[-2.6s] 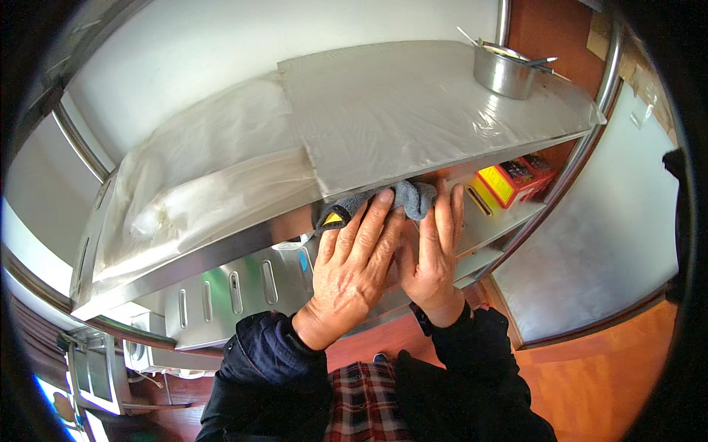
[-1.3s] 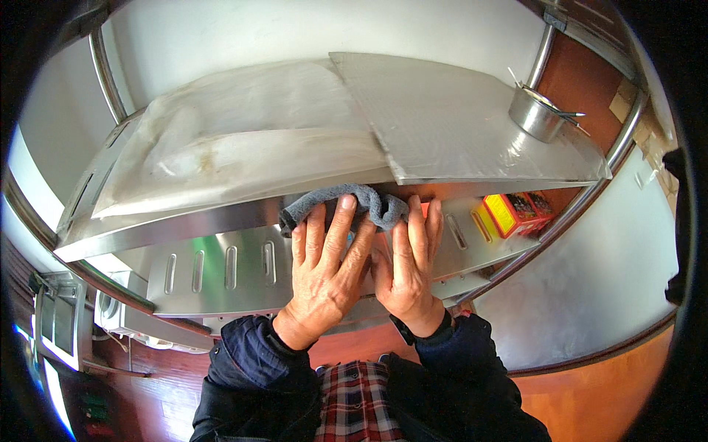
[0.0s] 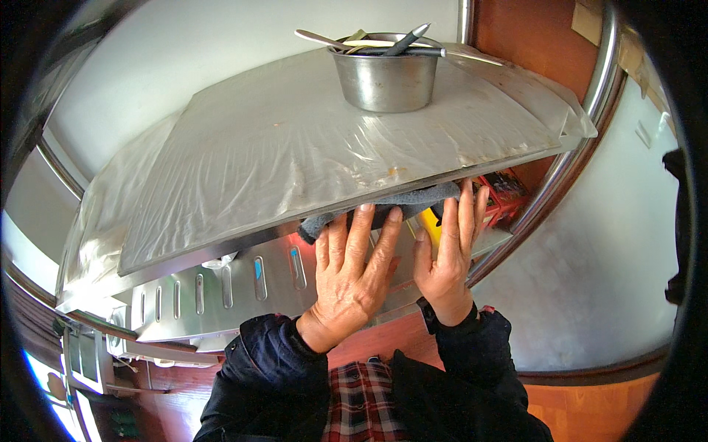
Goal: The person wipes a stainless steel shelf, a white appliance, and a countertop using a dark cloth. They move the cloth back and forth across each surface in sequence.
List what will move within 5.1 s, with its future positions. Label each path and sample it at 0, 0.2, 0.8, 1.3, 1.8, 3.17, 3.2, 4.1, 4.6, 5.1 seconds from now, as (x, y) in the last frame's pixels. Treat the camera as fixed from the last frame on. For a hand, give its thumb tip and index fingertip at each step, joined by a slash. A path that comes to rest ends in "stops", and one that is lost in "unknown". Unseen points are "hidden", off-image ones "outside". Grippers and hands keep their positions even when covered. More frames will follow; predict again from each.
dark gray cloth: (383, 206) (391, 203) (280, 244) (297, 287) (280, 300) (280, 304) (282, 305) (287, 295) (303, 286) (326, 288)
left hand: (387, 263)/(397, 217) (392, 262)/(403, 215) (303, 290)/(284, 257) (302, 324)/(285, 288) (287, 338)/(269, 304) (274, 324)/(269, 303) (274, 326)/(269, 304) (295, 331)/(278, 294) (316, 323)/(295, 284) (342, 328)/(319, 287)
right hand: (425, 229)/(453, 192) (427, 229)/(456, 192) (328, 281)/(334, 247) (314, 303)/(314, 279) (292, 333)/(282, 305) (319, 304)/(306, 288) (325, 308)/(312, 291) (304, 324)/(295, 292) (320, 315)/(311, 284) (344, 319)/(335, 287)

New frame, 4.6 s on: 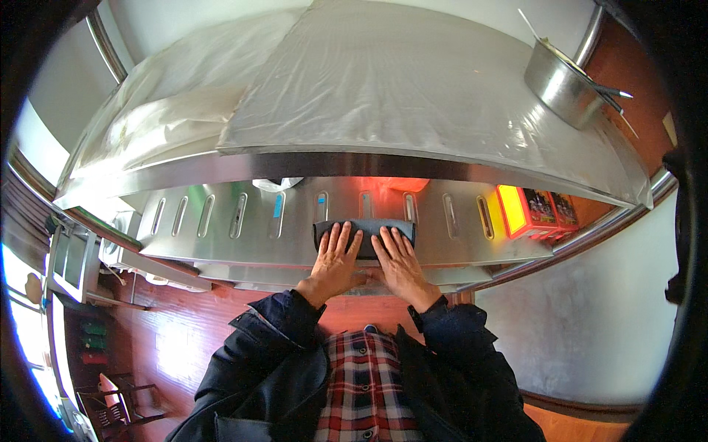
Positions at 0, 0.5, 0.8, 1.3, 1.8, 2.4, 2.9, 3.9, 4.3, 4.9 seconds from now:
dark gray cloth: (365, 236) (388, 245) (393, 242) (401, 236) (407, 232) (424, 242) (444, 215) (468, 237) (468, 210) (465, 246)
left hand: (367, 278)/(358, 232) (392, 290)/(382, 241) (397, 292)/(388, 241) (403, 279)/(395, 233) (410, 270)/(401, 226) (431, 285)/(418, 241) (455, 247)/(437, 213) (470, 278)/(463, 239) (475, 245)/(464, 210) (457, 290)/(460, 247)
right hand: (371, 270)/(374, 236) (394, 281)/(398, 247) (395, 278)/(403, 244) (402, 271)/(412, 239) (413, 265)/(417, 233) (436, 275)/(434, 246) (453, 242)/(453, 215) (465, 266)/(475, 238) (467, 236)/(476, 213) (459, 276)/(473, 250)

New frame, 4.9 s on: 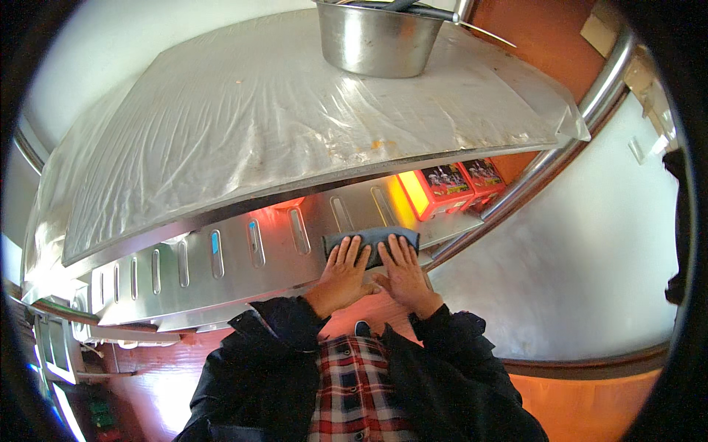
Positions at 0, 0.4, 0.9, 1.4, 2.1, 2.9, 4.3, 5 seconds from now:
dark gray cloth: (372, 243) (353, 251) (392, 235) (424, 231) hidden hidden hidden hidden
left hand: (376, 289)/(367, 246) (350, 296)/(349, 256) (380, 264)/(387, 236) (413, 254)/(417, 234) (392, 219)/(393, 202) (399, 197)/(401, 178) (459, 192)/(449, 169) (461, 177)/(461, 167)
right hand: (375, 275)/(383, 244) (365, 279)/(365, 254) (411, 259)/(405, 240) (442, 246)/(437, 232) (453, 199)/(447, 185) (449, 173)/(439, 158) (445, 171)/(455, 159) (457, 170)/(468, 159)

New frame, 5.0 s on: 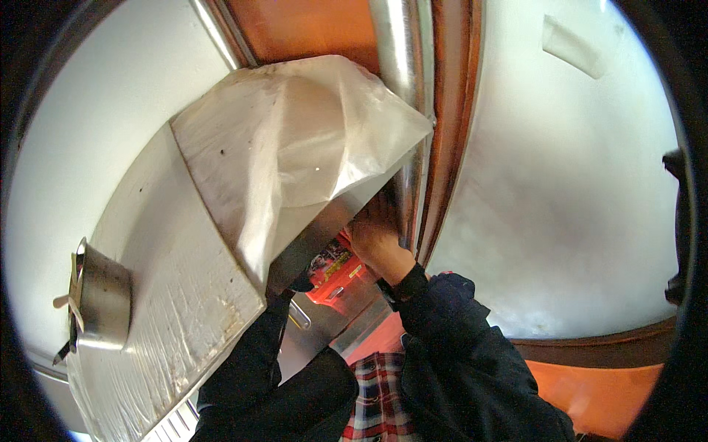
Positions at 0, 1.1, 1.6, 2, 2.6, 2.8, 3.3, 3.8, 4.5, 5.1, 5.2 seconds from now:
dark gray cloth: hidden (362, 239) (330, 285) (391, 266) (428, 170) (421, 160) (414, 161) (412, 232) (414, 226) (410, 251) (405, 261)
left hand: (345, 235)/(347, 213) (368, 283)/(358, 237) (348, 341)/(332, 297) (392, 313)/(383, 274) (426, 251)/(413, 202) (423, 228)/(414, 186) (416, 237)/(400, 190) (418, 279)/(401, 241) (412, 278)/(397, 243) (409, 301)/(394, 268) (409, 301)/(392, 269)
right hand: (346, 220)/(352, 196) (359, 272)/(376, 245) (344, 312)/(352, 288) (397, 280)/(401, 271) (447, 213)/(466, 173) (436, 192)/(452, 157) (427, 195)/(443, 158) (415, 252)/(425, 227) (416, 245)/(426, 218) (415, 263)/(421, 241) (413, 275)/(417, 255)

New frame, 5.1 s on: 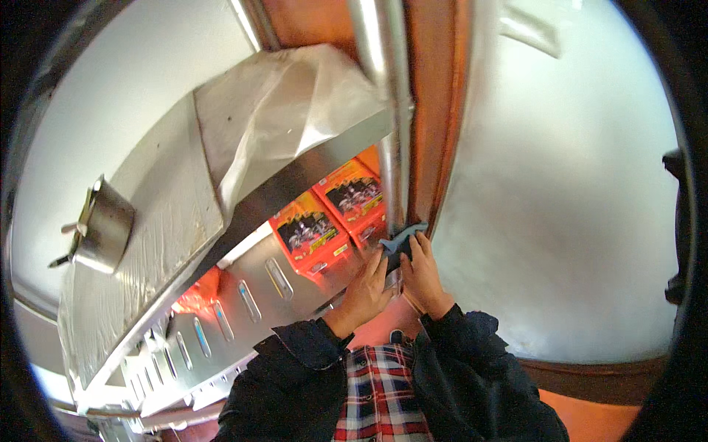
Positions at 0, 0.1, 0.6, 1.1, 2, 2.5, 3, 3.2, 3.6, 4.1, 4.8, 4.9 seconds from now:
dark gray cloth: (400, 242) (394, 251) (348, 286) (260, 329) (235, 346) (223, 352) (207, 360) (208, 361) (204, 360) (203, 365) (194, 371) (193, 371)
left hand: (392, 290)/(382, 256) (392, 291)/(380, 257) (349, 315)/(333, 293) (276, 359)/(248, 340) (259, 362)/(232, 355) (245, 369)/(223, 362) (220, 374)/(201, 366) (224, 373)/(206, 365) (215, 371)/(198, 362) (218, 377)/(198, 366) (204, 383)/(191, 374) (202, 383)/(190, 374)
right hand: (404, 255)/(413, 234) (401, 267)/(408, 248) (368, 293)/(367, 281) (289, 333)/(287, 323) (264, 354)/(237, 341) (252, 361)/(223, 347) (231, 361)/(207, 355) (232, 364)/(208, 358) (232, 363)/(206, 356) (234, 375)/(206, 362) (229, 383)/(199, 369) (226, 383)/(197, 369)

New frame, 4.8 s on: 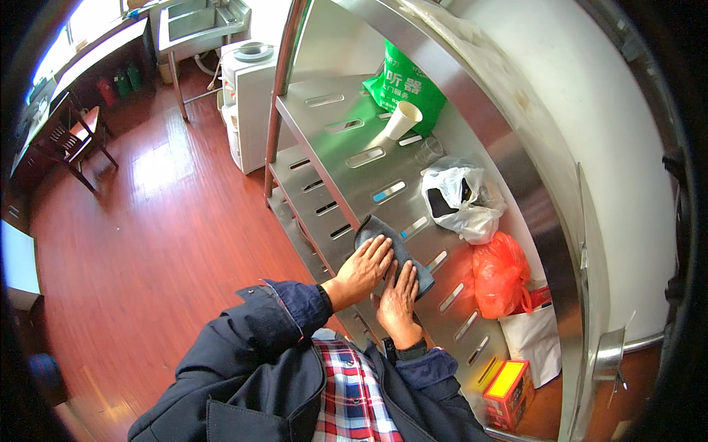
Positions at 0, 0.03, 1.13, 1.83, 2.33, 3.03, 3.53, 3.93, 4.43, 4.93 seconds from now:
dark gray cloth: (394, 254) (393, 252) (372, 217) (345, 191) (345, 178) (345, 171) (330, 169) (327, 169) (350, 159) (364, 154)
left hand: (381, 272)/(391, 251) (381, 269)/(391, 248) (347, 224)/(367, 206) (318, 196)/(340, 181) (323, 178)/(341, 162) (329, 166)/(344, 155) (312, 165)/(331, 153) (309, 166)/(328, 152) (331, 155)/(347, 143) (348, 149)/(358, 140)
right hand: (375, 296)/(398, 263) (374, 293)/(397, 260) (354, 255)/(372, 223) (326, 226)/(345, 195) (334, 204)/(348, 180) (340, 189)/(353, 177) (324, 192)/(339, 175) (321, 191)/(337, 174) (341, 176)/(356, 165) (360, 168)/(373, 159)

